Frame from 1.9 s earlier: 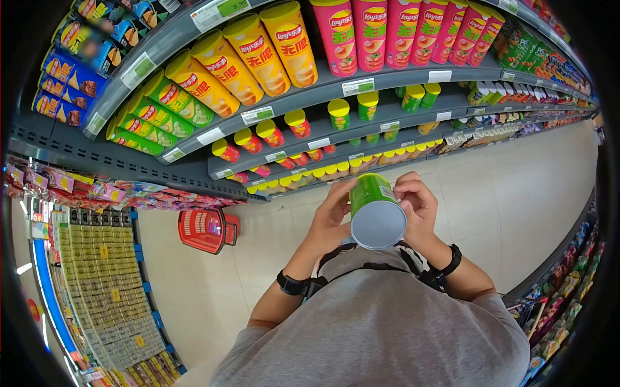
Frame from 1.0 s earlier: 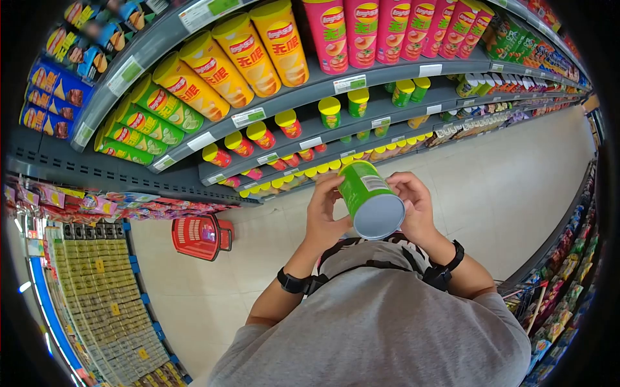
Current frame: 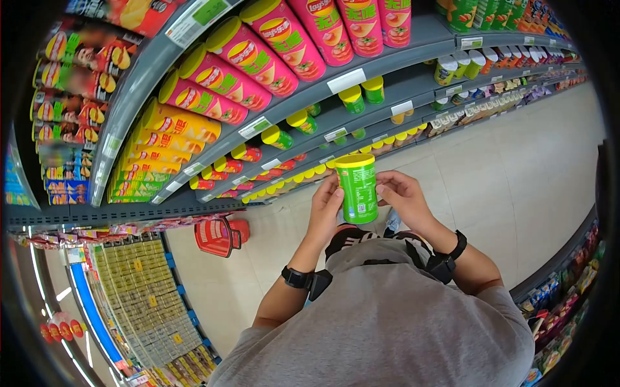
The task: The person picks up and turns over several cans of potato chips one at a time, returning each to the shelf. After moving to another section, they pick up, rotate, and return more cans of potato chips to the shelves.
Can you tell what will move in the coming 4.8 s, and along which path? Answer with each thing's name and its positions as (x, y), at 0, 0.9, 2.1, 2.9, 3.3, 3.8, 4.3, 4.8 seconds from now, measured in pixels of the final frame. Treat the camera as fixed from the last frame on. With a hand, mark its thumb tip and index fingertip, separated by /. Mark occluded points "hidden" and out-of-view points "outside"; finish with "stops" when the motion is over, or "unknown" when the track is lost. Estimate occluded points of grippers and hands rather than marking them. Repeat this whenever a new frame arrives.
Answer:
small green Lay's chip can with yellow lid: (357, 189) (327, 124) (323, 113) stops
small green Lay's chip can with yellow lid: (353, 100) (353, 100) (352, 106) (331, 194) (278, 239) (245, 237) (274, 235) (350, 212)
left hand: (341, 187)/(346, 173) (318, 132)/(311, 115) (310, 189)/(308, 176) (282, 224)/(279, 201) (267, 259)/(247, 231) (238, 259)/(216, 233) (254, 255)/(246, 234) (333, 226)/(326, 213)
right hand: (378, 187)/(373, 179) (335, 127)/(332, 107) (352, 118)/(352, 97) (319, 173)/(313, 174) (273, 228)/(271, 220) (239, 257)/(237, 233) (271, 249)/(268, 227) (374, 215)/(364, 204)

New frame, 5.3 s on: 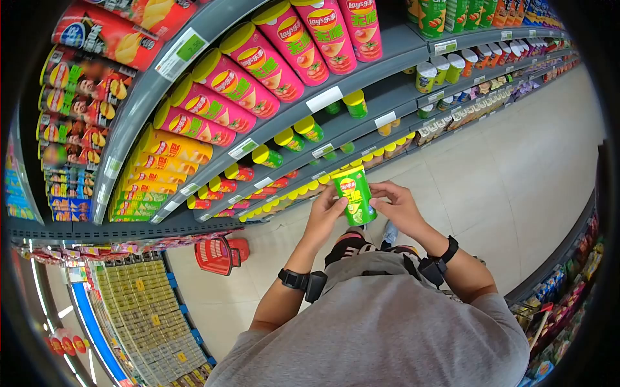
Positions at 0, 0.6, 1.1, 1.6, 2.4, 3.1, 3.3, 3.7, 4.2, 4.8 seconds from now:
small green Lay's chip can with yellow lid: (355, 195) (336, 126) (333, 125) stops
small green Lay's chip can with yellow lid: (356, 104) (356, 104) (357, 106) (359, 108) (282, 202) (258, 256) (254, 275) (245, 285) (245, 286) (302, 229)
left hand: (347, 199)/(342, 183) (336, 139)/(322, 121) (330, 131)/(320, 122) (322, 186)/(320, 173) (262, 207)/(265, 187) (236, 264)/(260, 246) (230, 270)/(252, 256) (227, 289)/(239, 263) (230, 294)/(236, 270) (280, 228)/(284, 217)
right hand: (372, 201)/(368, 186) (340, 128)/(340, 112) (344, 121)/(344, 113) (353, 109)/(355, 96) (312, 216)/(291, 192) (253, 284)/(231, 247) (256, 297)/(221, 272) (254, 305)/(224, 286) (253, 300)/(230, 285) (304, 232)/(301, 217)

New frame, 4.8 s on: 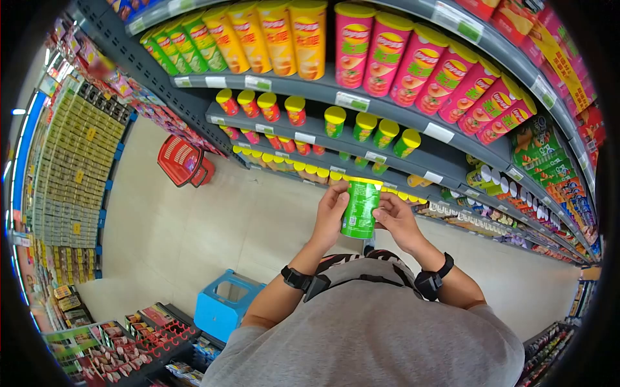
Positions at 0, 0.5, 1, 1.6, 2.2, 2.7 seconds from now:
small green Lay's chip can with yellow lid: (360, 208) (442, 180) (451, 177) (444, 158) (432, 157) (425, 153)
left hand: (346, 193)/(349, 185) (439, 171)/(438, 171) (441, 164)/(440, 171) (442, 169)/(440, 152) (424, 166)/(424, 146) (425, 171)/(424, 148)
right hand: (372, 213)/(372, 199) (458, 175)/(451, 173) (468, 174)/(463, 175) (450, 165)/(452, 149) (435, 166)/(440, 150) (426, 177)/(429, 164)

